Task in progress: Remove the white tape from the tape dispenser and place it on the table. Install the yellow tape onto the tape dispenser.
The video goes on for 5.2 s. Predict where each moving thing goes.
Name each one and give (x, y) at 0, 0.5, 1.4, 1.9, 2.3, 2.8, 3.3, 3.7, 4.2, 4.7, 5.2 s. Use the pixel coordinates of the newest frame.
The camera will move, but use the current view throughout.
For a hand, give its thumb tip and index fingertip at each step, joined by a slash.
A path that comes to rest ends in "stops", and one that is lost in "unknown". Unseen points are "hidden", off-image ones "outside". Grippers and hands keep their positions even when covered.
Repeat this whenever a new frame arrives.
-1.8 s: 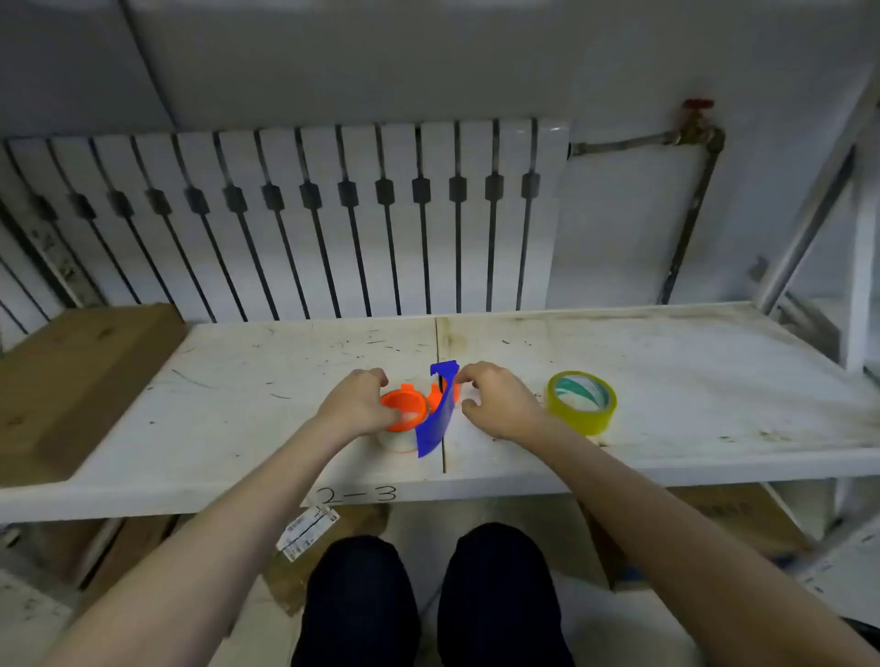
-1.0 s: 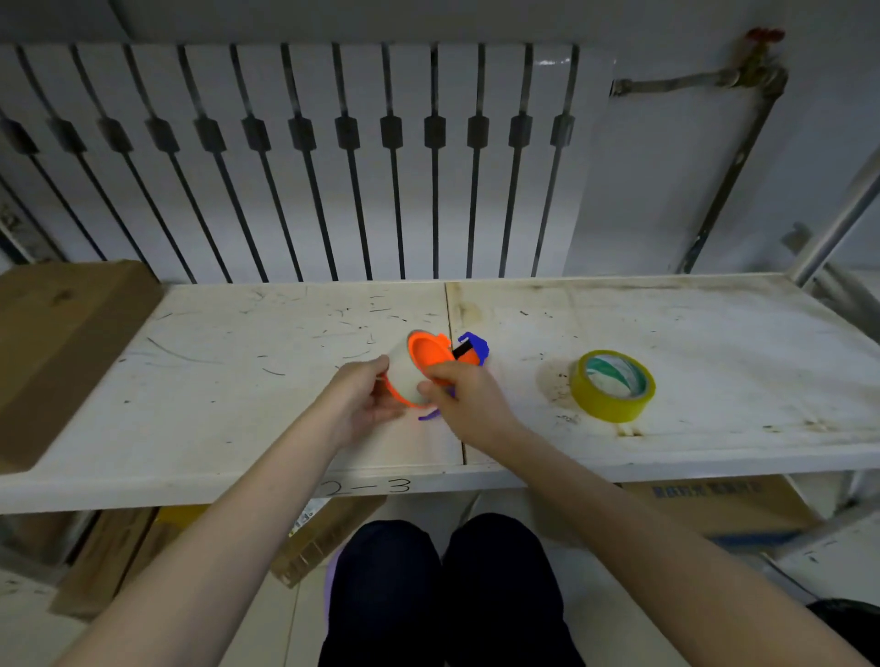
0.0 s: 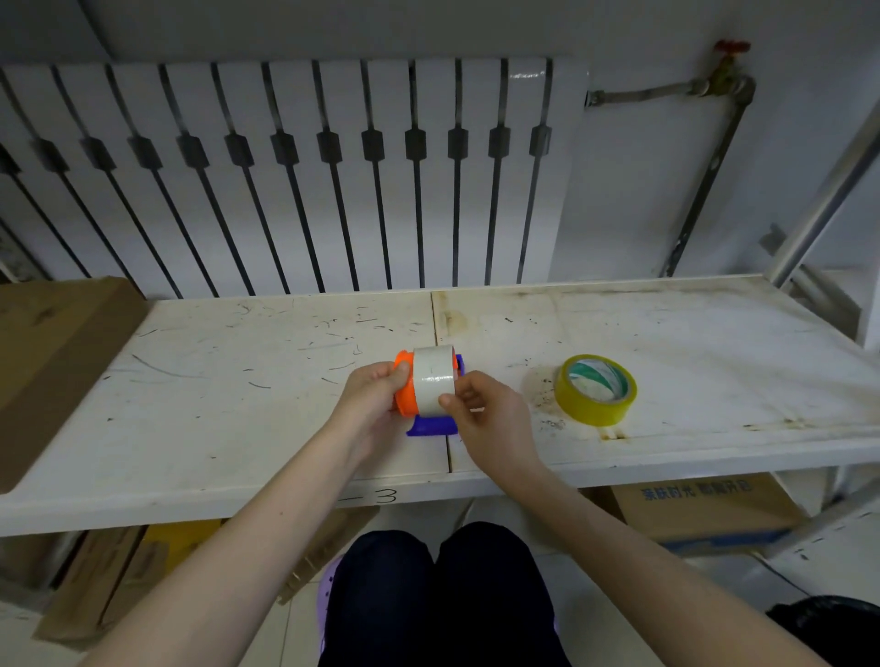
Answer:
orange and blue tape dispenser: (429, 392) (418, 383) (462, 400) (461, 402) (463, 407) (463, 407) (463, 407) (463, 407) (462, 402) (464, 399) (462, 388)
white tape roll: (435, 380) (480, 344) (683, 364) stops
yellow tape roll: (595, 389) (595, 389) (595, 389) (594, 382) (569, 349) (475, 339) (428, 351) (443, 366) (439, 380) (439, 394) (440, 389)
left hand: (408, 364)/(414, 368) (393, 362)/(387, 360) (429, 363)/(421, 390) (421, 371)/(405, 381) (472, 354)/(465, 336) (494, 347)/(500, 327) (409, 333)/(433, 328) (389, 349)/(400, 368) (419, 362)/(416, 374) (420, 386)/(407, 395) (440, 387)/(417, 385)
right hand: (443, 394)/(451, 393) (490, 365)/(487, 364) (690, 383)/(691, 378) (574, 390)/(585, 399) (566, 369)/(571, 358) (509, 374)/(505, 360) (456, 382)/(450, 367) (461, 383)/(445, 361) (444, 388)/(432, 372) (449, 403)/(461, 386) (450, 404)/(459, 370)

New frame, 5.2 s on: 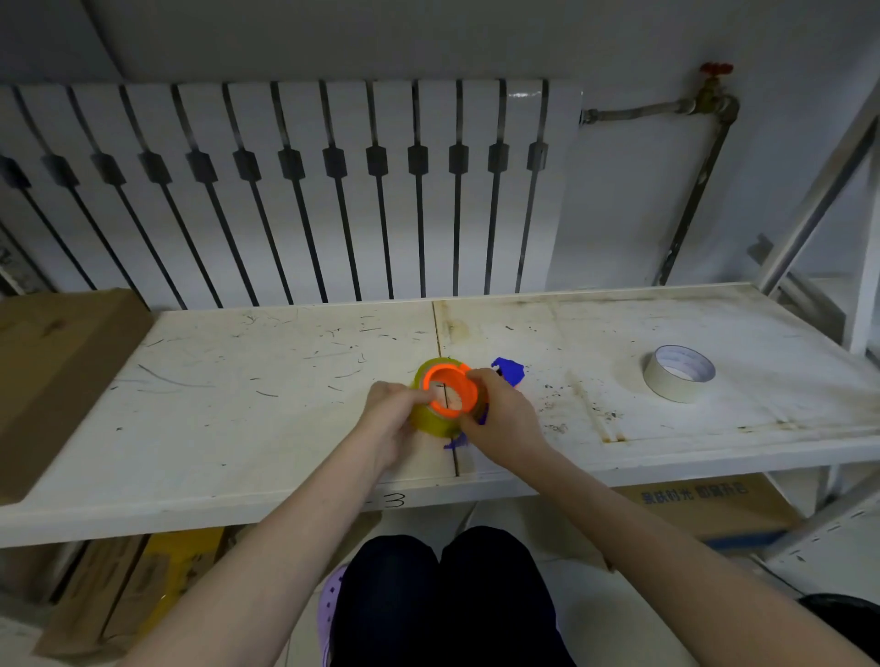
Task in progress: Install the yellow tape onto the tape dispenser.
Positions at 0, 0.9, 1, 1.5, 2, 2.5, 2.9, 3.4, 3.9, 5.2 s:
orange and blue tape dispenser: (465, 396) (446, 423) (446, 422) (448, 414) (449, 413) (448, 417) (447, 416) (447, 417) (455, 413) (457, 410)
yellow tape roll: (445, 396) (441, 427) (441, 428) (452, 423) (449, 426) (449, 427) (447, 426) (448, 427) (455, 424) (452, 414)
left hand: (446, 393)/(423, 393) (445, 447)/(433, 398) (446, 448)/(432, 399) (464, 446)/(440, 394) (454, 460)/(441, 403) (462, 460)/(447, 403) (454, 458)/(446, 405) (454, 459)/(448, 409) (452, 456)/(450, 398) (460, 402)/(436, 386)
right hand: (456, 410)/(464, 377) (446, 412)/(452, 381) (444, 415)/(449, 384) (463, 416)/(462, 408) (445, 437)/(440, 394) (442, 445)/(434, 396) (437, 436)/(431, 394) (439, 436)/(433, 398) (446, 397)/(443, 388) (476, 374)/(475, 383)

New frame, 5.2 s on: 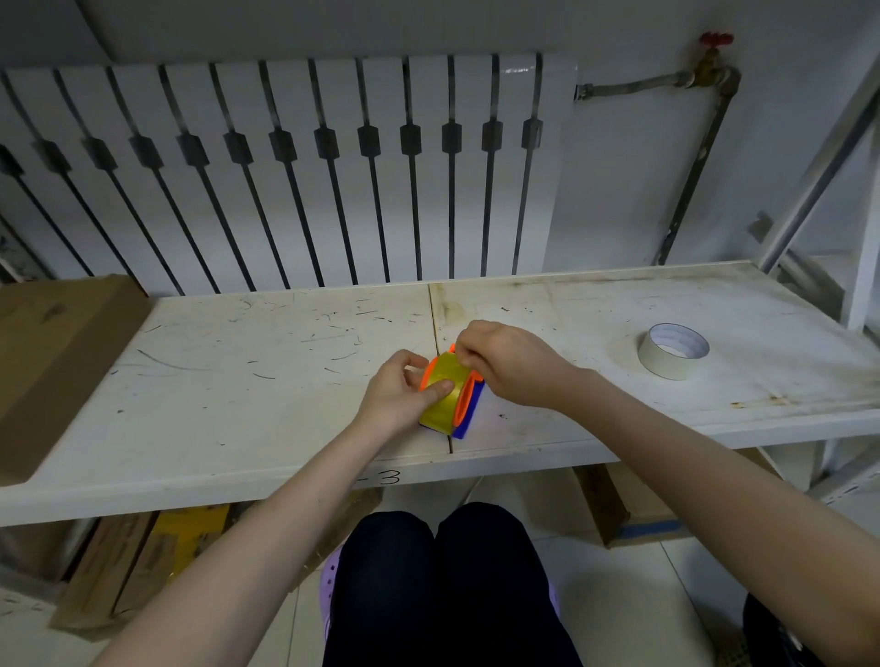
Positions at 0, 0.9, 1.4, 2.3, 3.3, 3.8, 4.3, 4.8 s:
orange and blue tape dispenser: (452, 391) (455, 390) (454, 387) (451, 387) (438, 394) (448, 372) (454, 358) (450, 396)
yellow tape roll: (447, 393) (449, 390) (448, 390) (445, 388) (430, 392) (435, 365) (448, 355) (446, 394)
left hand: (452, 380)/(429, 365) (447, 369)/(441, 371) (438, 403)/(444, 404) (433, 427)/(441, 433) (412, 407)/(420, 409) (401, 377)/(405, 383) (406, 340)/(409, 342) (430, 360)/(432, 366)
right hand: (468, 352)/(467, 361) (483, 344)/(463, 334) (465, 367)/(451, 355) (463, 360)/(449, 343) (464, 386)/(444, 372) (447, 331)/(433, 315) (468, 329)/(454, 304) (476, 374)/(452, 343)

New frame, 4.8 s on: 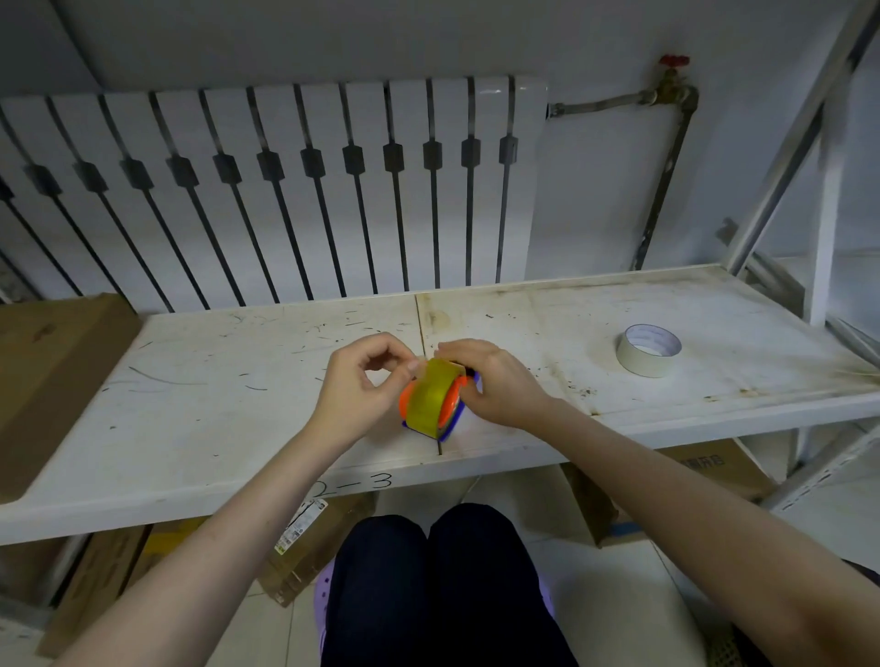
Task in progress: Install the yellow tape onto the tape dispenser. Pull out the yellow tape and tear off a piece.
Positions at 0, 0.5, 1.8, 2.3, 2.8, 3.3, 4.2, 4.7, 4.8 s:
orange and blue tape dispenser: (437, 399) (439, 402) (456, 405) (453, 405) (452, 410) (450, 410) (447, 402) stops
yellow tape roll: (433, 396) (436, 404) (444, 403) (443, 411) (442, 413) (442, 415) (428, 416) stops
left hand: (416, 363)/(418, 368) (426, 344)/(431, 350) (470, 415)/(433, 390) (444, 395)/(431, 404) (436, 395)/(429, 401) (443, 399)/(434, 405) (433, 384)/(429, 381) (465, 382)/(468, 395) (464, 380)/(467, 395)
right hand: (461, 376)/(437, 348) (430, 357)/(438, 361) (492, 314)/(493, 327) (508, 345)/(505, 356) (541, 339)/(535, 346) (549, 315)/(544, 323) (521, 353)/(521, 361) stops

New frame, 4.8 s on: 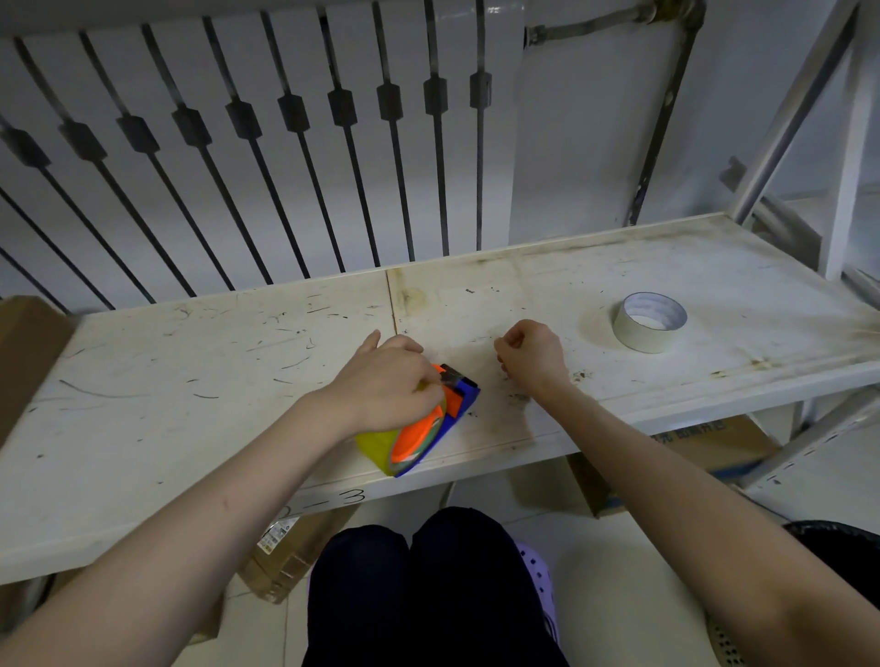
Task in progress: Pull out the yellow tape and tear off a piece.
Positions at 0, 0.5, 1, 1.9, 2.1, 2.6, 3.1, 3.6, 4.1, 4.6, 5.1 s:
left hand: (436, 384)/(444, 394) (441, 382)/(434, 399) (450, 378)/(433, 404) (448, 376)/(442, 398) (451, 384)/(443, 365) (448, 389)/(429, 345) (443, 390)/(459, 358) (437, 395)/(464, 371) (435, 403)/(470, 404) (441, 404)/(472, 421) (439, 413)/(476, 431)
right hand: (503, 340)/(504, 349) (507, 345)/(507, 351) (502, 338)/(501, 343) (495, 319)/(495, 329) (504, 297)/(501, 310) (534, 243)/(532, 254) (535, 314)/(532, 320) (515, 351)/(546, 341) (528, 366)/(555, 365) (533, 369)/(557, 368) (546, 393)/(560, 381)

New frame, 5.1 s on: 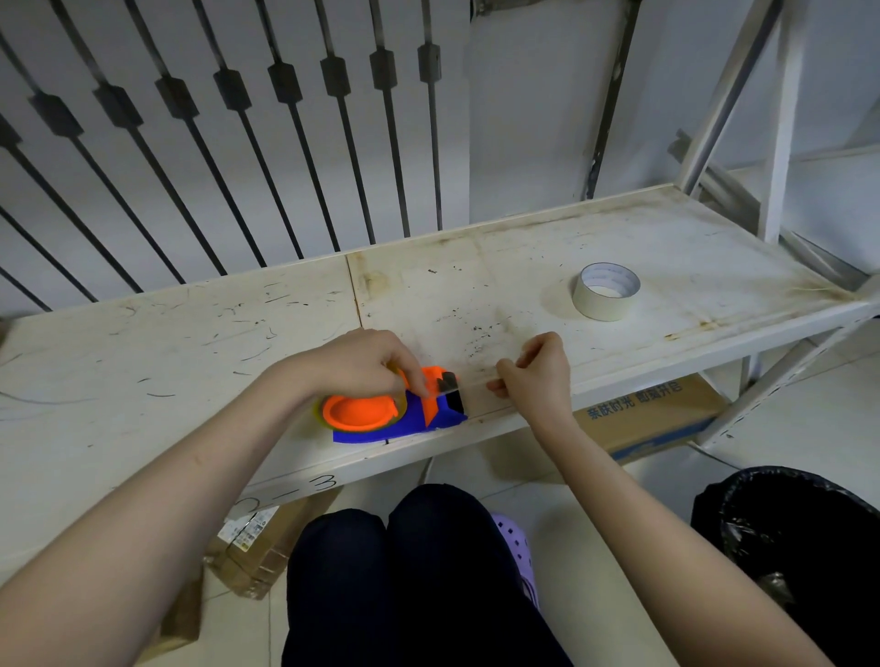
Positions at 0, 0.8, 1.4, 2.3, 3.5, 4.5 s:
orange and blue tape dispenser: (393, 404) (399, 403) (401, 405) (407, 400) stops
yellow tape roll: (357, 404) (358, 387) (356, 387) (364, 397) hidden (375, 391)
left hand: (403, 390)/(441, 405) (427, 401)/(434, 390) (419, 400)/(435, 403) (435, 395)/(435, 382) (442, 389)/(443, 373) (472, 385)/(448, 360)
right hand: (510, 365)/(522, 352) (479, 361)/(528, 351) (481, 394)/(532, 384) (500, 352)/(534, 350) (479, 332)/(509, 324) (514, 327)/(521, 331)

